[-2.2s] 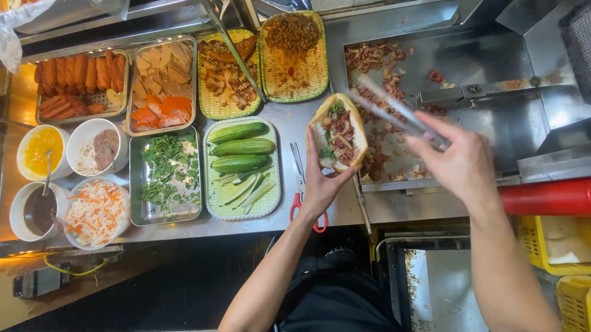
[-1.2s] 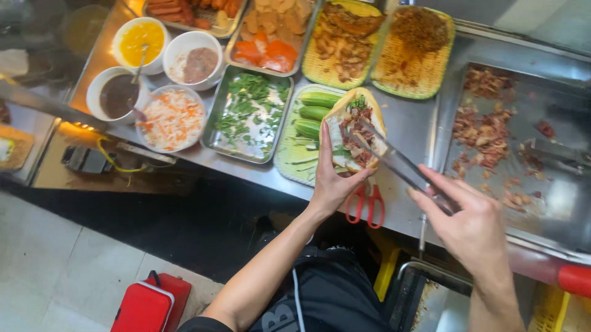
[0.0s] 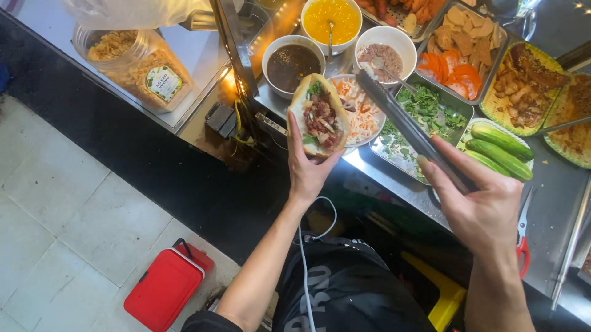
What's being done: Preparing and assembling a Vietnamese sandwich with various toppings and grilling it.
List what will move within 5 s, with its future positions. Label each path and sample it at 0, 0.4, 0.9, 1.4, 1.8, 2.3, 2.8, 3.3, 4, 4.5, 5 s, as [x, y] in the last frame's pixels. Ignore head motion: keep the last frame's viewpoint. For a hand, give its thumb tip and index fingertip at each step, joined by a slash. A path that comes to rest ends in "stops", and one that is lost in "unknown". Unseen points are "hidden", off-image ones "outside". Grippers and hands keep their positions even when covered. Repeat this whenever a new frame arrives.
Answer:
filled baguette sandwich: [319, 116] [324, 112] [312, 115] [326, 106] [343, 115] [296, 121] [276, 126] [267, 119] [278, 79] [277, 97] [272, 88]
metal tongs: [414, 132] [392, 140] [387, 119] [391, 144] [371, 135] [429, 160] [431, 164] stops
sauce ladle with brown handle: [346, 106] [346, 106] [346, 106] [346, 106] [346, 106] [346, 106] [323, 86] [329, 58] [366, 82] [358, 64] [365, 103]
left hand: [343, 152]/[289, 112] [350, 148]/[292, 109] [336, 148]/[280, 111] [353, 138]/[295, 99] [369, 151]/[309, 108] [299, 149]/[264, 121] [266, 154]/[247, 129] [238, 146]/[240, 120] [244, 101]/[254, 76] [227, 134]/[248, 98] [226, 111]/[243, 82]
right hand: [420, 164]/[434, 137] [401, 170]/[416, 139] [392, 139]/[399, 122] [406, 170]/[416, 146] [383, 165]/[395, 139] [427, 179]/[446, 172] [339, 94]/[341, 87] [352, 60]/[353, 54] [421, 83]/[411, 84] [418, 83]/[411, 79] [420, 137]/[418, 127]

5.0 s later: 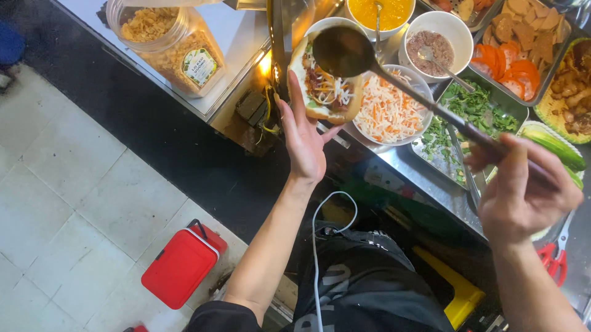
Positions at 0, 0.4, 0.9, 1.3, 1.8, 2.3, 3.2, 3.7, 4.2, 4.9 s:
filled baguette sandwich: [325, 81] [319, 116] [505, 163] outside outside outside hidden hidden hidden hidden
sauce ladle with brown handle: [429, 104] [363, 77] [368, 80] stops
left hand: [276, 106]/[291, 72] [272, 149]/[283, 114] [487, 211]/[474, 157] outside outside outside outside outside outside [493, 214]/[474, 183]
right hand: [506, 153]/[502, 139] [381, 101]/[386, 88] [461, 214]/[528, 170] outside outside outside outside outside outside outside

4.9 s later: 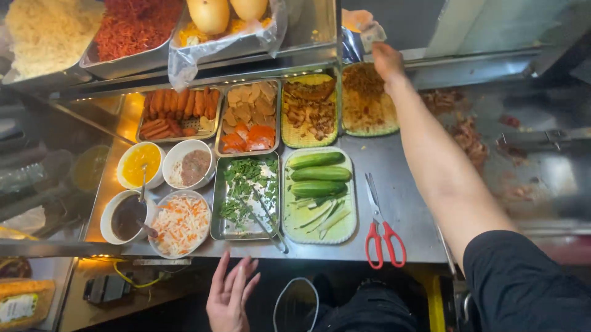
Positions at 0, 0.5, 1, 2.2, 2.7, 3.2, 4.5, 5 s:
cash drawer: [163, 263] [163, 263] [163, 263] [156, 297] [153, 296] [163, 287] stops
folded banknote: [373, 37] hidden hidden [173, 294] hidden hidden hidden hidden
pale blue banknote: hidden hidden hidden hidden [172, 289] [245, 242] [360, 26] hidden
left hand: [240, 273]/[227, 255] [236, 284]/[222, 276] [181, 276]/[191, 273] outside/[172, 320] [152, 330]/[174, 321] [143, 328]/[166, 315] [165, 317]/[178, 308] outside/[180, 327]

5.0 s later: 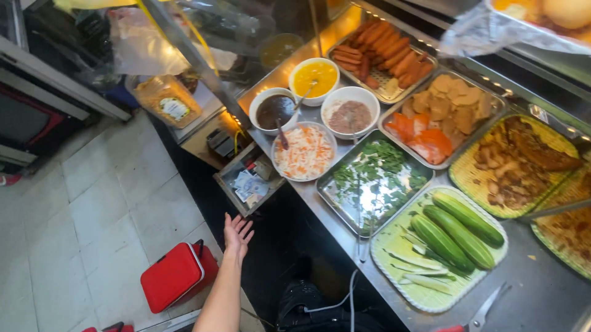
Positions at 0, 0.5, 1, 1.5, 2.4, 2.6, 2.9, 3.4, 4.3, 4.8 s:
metal tongs: [366, 221] [366, 221] [366, 221] [366, 221] [363, 216] [376, 210] [389, 147] [391, 97] [376, 208] [376, 208]
cash drawer: [250, 180] [251, 178] [258, 171] [261, 166] [265, 166] [265, 166] [265, 166] [265, 166] [265, 166] hidden
pale slice of pork roll: [392, 87] [392, 87] [392, 87] [392, 87] [392, 87] [392, 87] [392, 87] [393, 92] [433, 126] [433, 126]
left hand: [225, 214]/[238, 213] [231, 205]/[240, 204] [236, 187]/[251, 184] [265, 185]/[280, 198] [287, 207]/[284, 194] [275, 200]/[274, 191] [275, 185]/[279, 181] [274, 183]/[284, 183] [348, 241]/[383, 229] outside
right hand: [579, 88]/[573, 86] [513, 299]/[520, 293] outside outside [348, 239]/[377, 232] [368, 237]/[382, 232] [375, 165]/[395, 159] [376, 106]/[387, 100] [364, 242]/[385, 236] outside

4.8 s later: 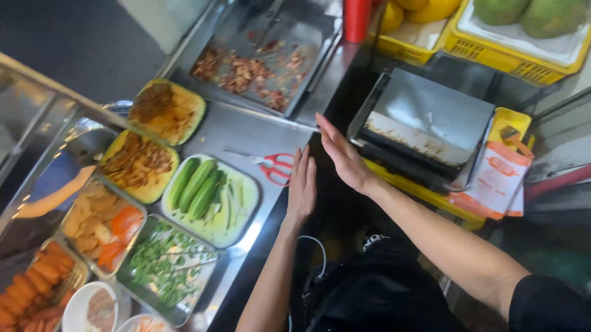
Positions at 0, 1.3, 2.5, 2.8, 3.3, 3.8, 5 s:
basting brush with orange handle: [516, 142] [516, 142] [515, 133] [513, 138] [494, 150] [505, 138] [492, 146]
left hand: [315, 169]/[308, 148] [395, 169]/[400, 153] [381, 162]/[380, 161] [375, 166]/[373, 161] [387, 160]/[383, 157] [386, 159]/[385, 158] [389, 160]/[388, 159]
right hand: [332, 136]/[320, 121] [460, 99]/[481, 82] [545, 117]/[545, 120] [566, 124]/[560, 131] [522, 146]/[531, 148] [530, 114]/[531, 118] [518, 119]/[517, 120]

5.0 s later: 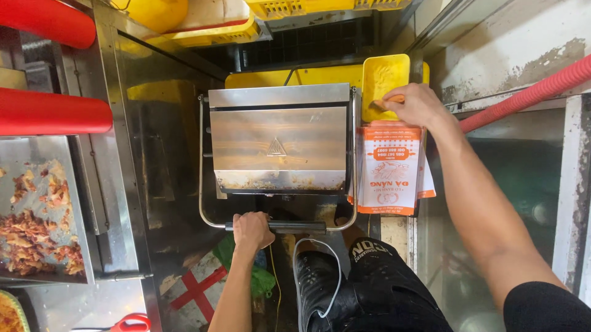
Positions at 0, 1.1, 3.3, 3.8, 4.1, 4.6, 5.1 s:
steel sandwich press lid with handle: [279, 141] [279, 141] hidden hidden hidden [267, 120] [286, 141]
basting brush with orange handle: [390, 101] [396, 103] [247, 188] [252, 183] [237, 158] [373, 124] hidden
right hand: [387, 100]/[389, 96] [394, 100]/[396, 98] [256, 192]/[246, 182] [261, 186]/[248, 176] [249, 162]/[239, 149] [389, 138]/[384, 124] [391, 120]/[399, 115]

